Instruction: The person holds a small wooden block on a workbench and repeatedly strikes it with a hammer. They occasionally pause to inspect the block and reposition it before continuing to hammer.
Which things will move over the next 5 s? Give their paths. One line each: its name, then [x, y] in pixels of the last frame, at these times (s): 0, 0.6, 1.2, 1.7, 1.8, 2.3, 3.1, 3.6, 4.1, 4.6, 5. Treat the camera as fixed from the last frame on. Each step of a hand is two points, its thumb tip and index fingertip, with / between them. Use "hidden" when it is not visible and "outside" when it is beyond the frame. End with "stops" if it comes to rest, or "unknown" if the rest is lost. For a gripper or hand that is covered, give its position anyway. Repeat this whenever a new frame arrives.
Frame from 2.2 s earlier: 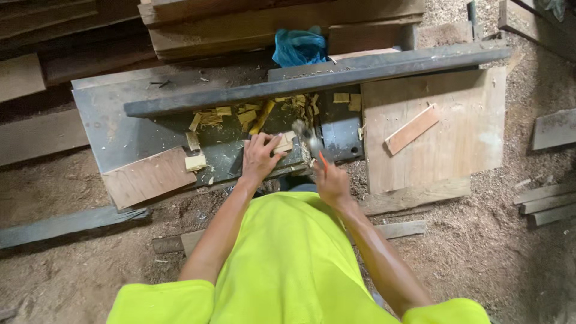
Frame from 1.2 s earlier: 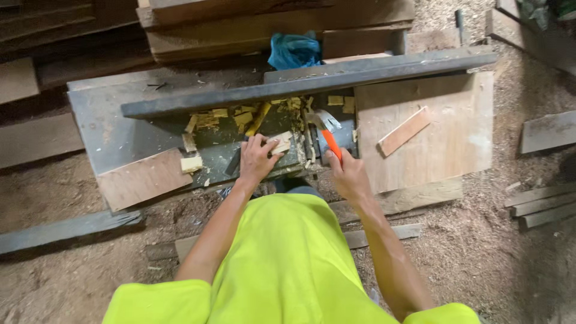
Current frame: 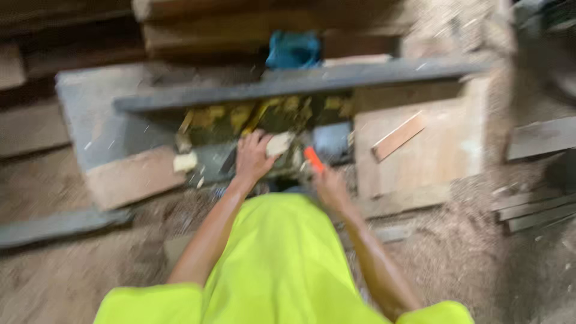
orange-handled claw hammer: [312, 158] [318, 164] [324, 138] [319, 120] [321, 119] [354, 108] [367, 169] [328, 163] [314, 173] [320, 167] [321, 165]
small notched wooden block: [277, 145] [275, 131] [288, 171] [270, 188] [269, 190] [280, 189] [306, 164] [291, 147] [295, 150] [295, 144] [292, 141]
left hand: [279, 155]/[273, 136] [286, 149]/[273, 125] [298, 178]/[292, 138] [264, 172]/[285, 156] [261, 173]/[284, 160] [278, 184]/[287, 158] [305, 172]/[302, 155] [286, 154]/[288, 144] stops
right hand: [316, 170]/[320, 177] [316, 174]/[319, 178] [321, 145]/[330, 158] [313, 131]/[329, 135] [317, 129]/[333, 133] [342, 139]/[344, 137] [357, 193]/[349, 180] [320, 170]/[317, 168] [310, 176]/[316, 180] [318, 167]/[323, 170] [319, 172]/[321, 174]

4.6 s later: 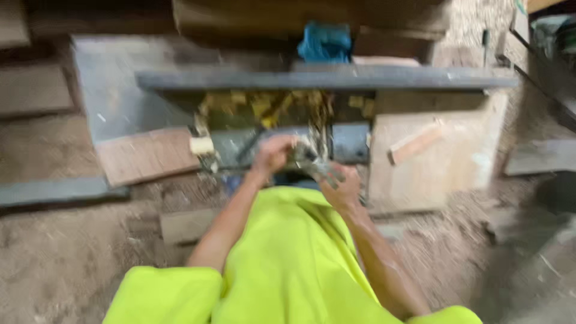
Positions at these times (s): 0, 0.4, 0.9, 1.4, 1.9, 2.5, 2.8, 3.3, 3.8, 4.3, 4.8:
orange-handled claw hammer: [322, 169] [323, 167] [326, 183] [342, 182] [334, 183] [325, 185] [324, 185] stops
small notched wooden block: [299, 143] [296, 140] [299, 148] [300, 147] [297, 150] [293, 138] [290, 144] [301, 171] [307, 181] [305, 183] [297, 143]
left hand: [291, 151]/[295, 142] [291, 150]/[294, 141] [289, 151]/[294, 143] [290, 152]/[294, 145] [289, 153]/[295, 144] [292, 142]/[291, 134] [291, 150]/[292, 133] [298, 163]/[314, 161] [296, 160]/[326, 165] [293, 174]/[312, 158] [302, 149]/[306, 133]
right hand: [321, 169]/[324, 172] [320, 173]/[322, 176] [317, 176]/[318, 182] [312, 175]/[317, 169] [323, 171]/[318, 162] [320, 188]/[327, 192] [317, 187]/[324, 192] [315, 187]/[322, 190] [317, 187]/[322, 192] [316, 188]/[321, 191] [316, 185]/[320, 186]

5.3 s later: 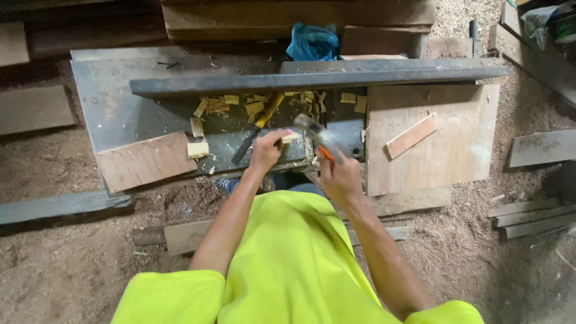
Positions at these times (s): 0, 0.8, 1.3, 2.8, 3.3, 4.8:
orange-handled claw hammer: [325, 150] [307, 159] [315, 157] [303, 154] [304, 160] [299, 169]
right hand: [322, 154]/[323, 152] [303, 155]/[311, 162] [311, 154]/[317, 155] [301, 154]/[309, 158] [303, 157]/[309, 163] [299, 161]/[302, 159]

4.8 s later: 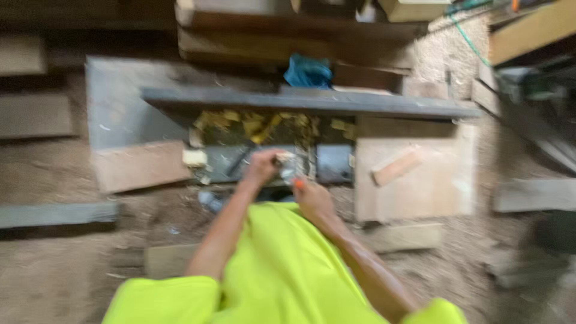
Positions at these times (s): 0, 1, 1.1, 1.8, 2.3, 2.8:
orange-handled claw hammer: [298, 183] [312, 176] [312, 176] [310, 178] [324, 173] [318, 164]
small notched wooden block: [282, 159] [300, 128] [308, 131] [289, 144] [285, 152] [285, 148]
left hand: [281, 151]/[288, 144] [304, 138]/[288, 113] [310, 142]/[295, 110] [292, 149]/[291, 139] [281, 155]/[287, 146] [281, 150]/[285, 142]
right hand: [299, 175]/[302, 174] [307, 180]/[311, 178] [307, 180]/[311, 177] [306, 182]/[310, 179] [314, 174]/[312, 176] [310, 168]/[308, 172]

